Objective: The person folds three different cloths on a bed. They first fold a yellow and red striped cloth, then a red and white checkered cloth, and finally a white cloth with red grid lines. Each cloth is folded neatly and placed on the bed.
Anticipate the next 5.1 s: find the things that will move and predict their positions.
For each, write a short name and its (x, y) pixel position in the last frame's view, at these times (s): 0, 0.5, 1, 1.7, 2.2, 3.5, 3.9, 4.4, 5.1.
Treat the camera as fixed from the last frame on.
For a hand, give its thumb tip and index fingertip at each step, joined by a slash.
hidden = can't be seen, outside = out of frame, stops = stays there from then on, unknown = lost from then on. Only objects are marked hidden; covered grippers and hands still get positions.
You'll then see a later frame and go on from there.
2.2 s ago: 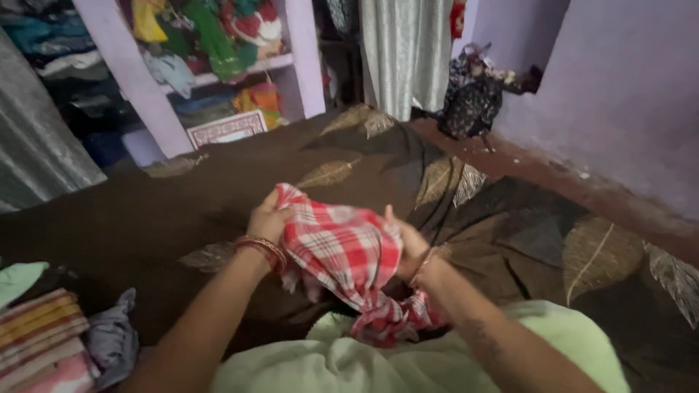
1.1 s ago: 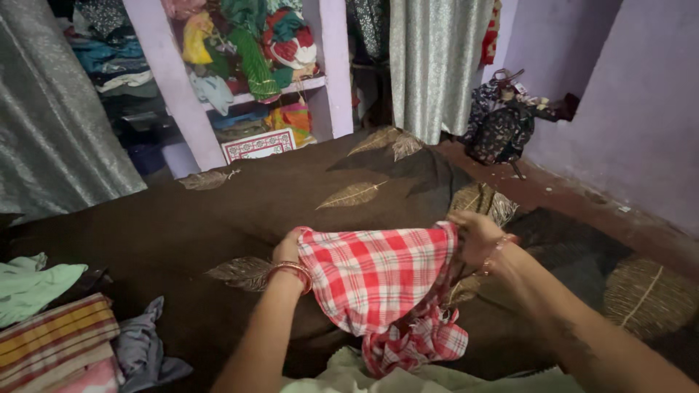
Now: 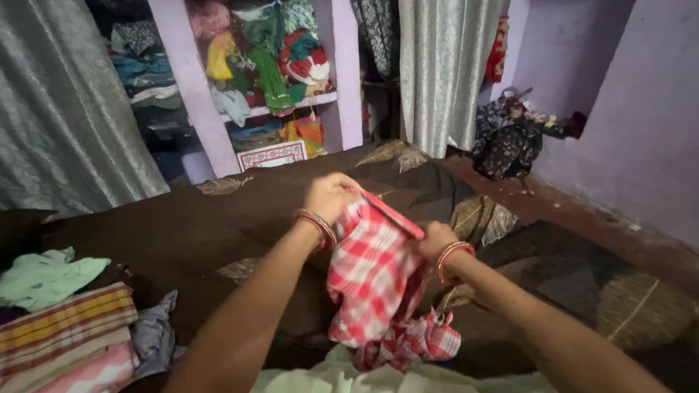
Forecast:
red and white checkered cloth: (377, 278) (373, 255) (399, 271) (342, 280) (374, 277) (399, 287) (387, 288) (379, 292) (371, 291)
left hand: (356, 195)/(357, 190) (273, 181)/(268, 176) (292, 206)/(290, 206) (384, 277)/(382, 274) (342, 269)/(349, 264) (326, 273)/(336, 257) (330, 269)/(340, 266) (369, 271)/(371, 265) (365, 267)/(364, 255)
right hand: (407, 243)/(412, 228) (511, 250)/(521, 246) (499, 257)/(517, 242) (394, 282)/(384, 274) (414, 254)/(409, 244) (452, 253)/(446, 240) (426, 257)/(413, 244) (387, 266)/(373, 250) (378, 268)/(369, 249)

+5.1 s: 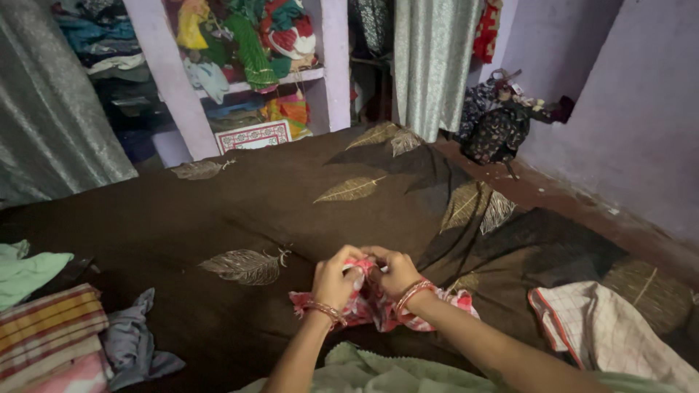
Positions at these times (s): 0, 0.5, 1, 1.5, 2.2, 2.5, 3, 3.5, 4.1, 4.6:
red and white checkered cloth: (367, 297) (356, 287) (347, 259) (344, 257) (338, 249) (322, 250) (349, 247) (370, 213) (382, 231) (370, 167)
left hand: (361, 270)/(359, 258) (358, 237)/(359, 233) (351, 180)/(351, 175) (340, 166)/(342, 161) (310, 151)/(311, 143) (256, 160)/(259, 150) (224, 182)/(228, 180) (246, 142)/(245, 139) (260, 157)/(262, 156) (254, 124)/(254, 116)
right hand: (374, 271)/(364, 250) (386, 257)/(383, 240) (398, 263)/(389, 247) (405, 264)/(402, 258) (366, 334)/(376, 300) (428, 318)/(431, 301) (489, 190)/(481, 174) (517, 164)/(516, 160) (516, 173)/(532, 167) (479, 137)/(484, 124)

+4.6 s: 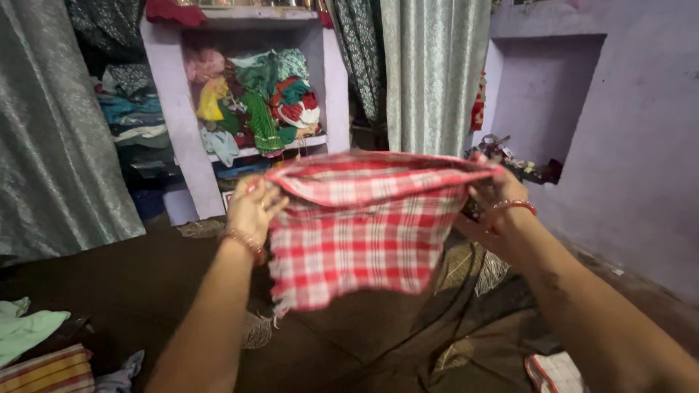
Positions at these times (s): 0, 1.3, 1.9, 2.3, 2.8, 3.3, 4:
red and white checkered cloth: (366, 227) (381, 360) (359, 348) (356, 351) (370, 366) (371, 360) (369, 351)
left hand: (263, 189)/(264, 182) (292, 353)/(294, 350) (304, 333)/(292, 333) (283, 334)/(273, 339) (288, 329)/(286, 331) (435, 314)/(440, 314) (428, 290)/(426, 278)
right hand: (463, 201)/(467, 189) (468, 348)/(470, 354) (396, 340)/(400, 332) (371, 375)/(383, 339) (395, 368)/(402, 350) (455, 315)/(453, 311) (453, 318)/(453, 313)

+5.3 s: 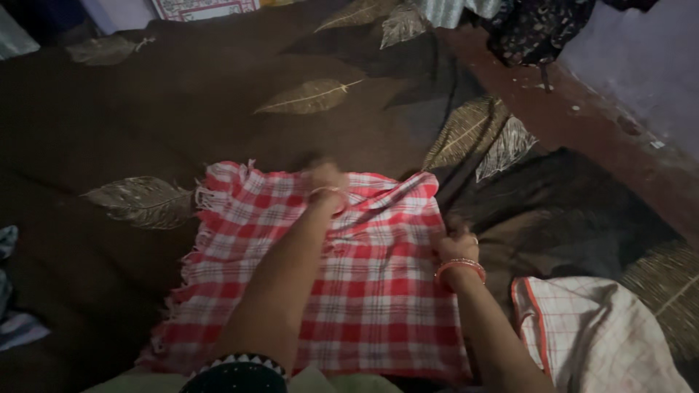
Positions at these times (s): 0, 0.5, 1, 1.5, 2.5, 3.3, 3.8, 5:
red and white checkered cloth: (333, 273) (330, 268) (327, 265) (318, 274) (341, 259) (337, 236) (331, 246) (323, 242)
left hand: (337, 176)/(329, 169) (237, 180)/(234, 183) (225, 208)/(222, 205) (302, 301)/(297, 265) (287, 266)/(277, 240) (372, 306)/(375, 298) (375, 310)/(384, 287) (351, 308)/(348, 286)
right hand: (435, 231)/(441, 226) (438, 226)/(449, 220) (406, 246)/(434, 217) (348, 334)/(355, 289) (426, 300)/(426, 289) (386, 318)/(385, 302) (423, 300)/(415, 296) (374, 336)/(386, 299)

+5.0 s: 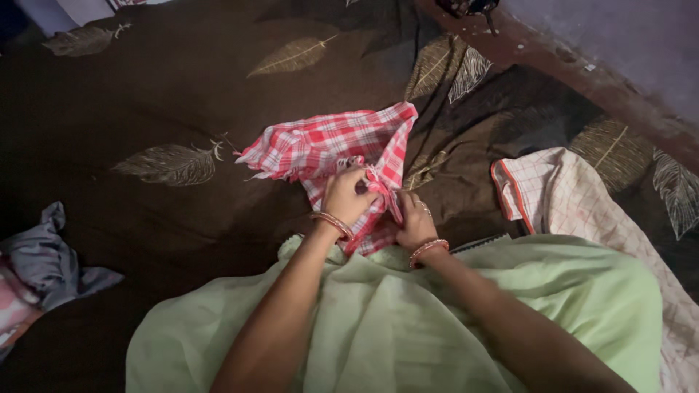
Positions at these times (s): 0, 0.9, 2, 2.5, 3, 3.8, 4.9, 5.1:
red and white checkered cloth: (344, 155) (337, 161) (304, 103) (334, 135) (319, 116) (354, 174) (356, 169) (356, 169)
left hand: (375, 193)/(370, 178) (294, 154)/(291, 152) (223, 2)/outside outside/(217, 6) (219, 24)/(228, 35) (303, 210)/(305, 208) (337, 194)/(337, 184) (339, 184)/(342, 172)
right hand: (391, 222)/(396, 192) (405, 210)/(399, 208) (403, 44)/(419, 34) outside outside/(409, 12) (440, 174)/(423, 185) (406, 191)/(413, 189) (406, 191)/(410, 187)

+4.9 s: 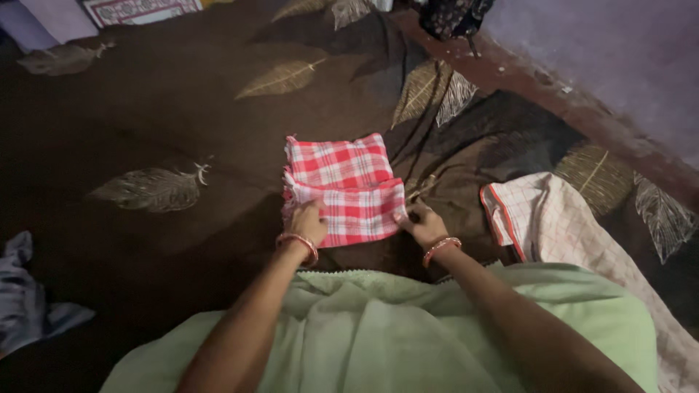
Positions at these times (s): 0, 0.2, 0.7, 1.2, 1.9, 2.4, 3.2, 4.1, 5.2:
red and white checkered cloth: (344, 191) (344, 190) (343, 185) (340, 187) (337, 185) (344, 209) (347, 228) stops
left hand: (323, 216)/(323, 206) (326, 206)/(328, 194) (320, 192)/(319, 181) (371, 219)/(377, 198) (316, 238)/(327, 204) (308, 243)/(309, 245) (303, 228)/(292, 216) (298, 223)/(280, 211) (335, 223)/(320, 202)
right hand: (396, 214)/(403, 211) (396, 214)/(400, 209) (399, 213)/(405, 208) (377, 211)/(376, 186) (392, 230)/(380, 203) (392, 223)/(401, 226) (403, 224)/(401, 214) (397, 225)/(409, 199) (368, 222)/(377, 197)

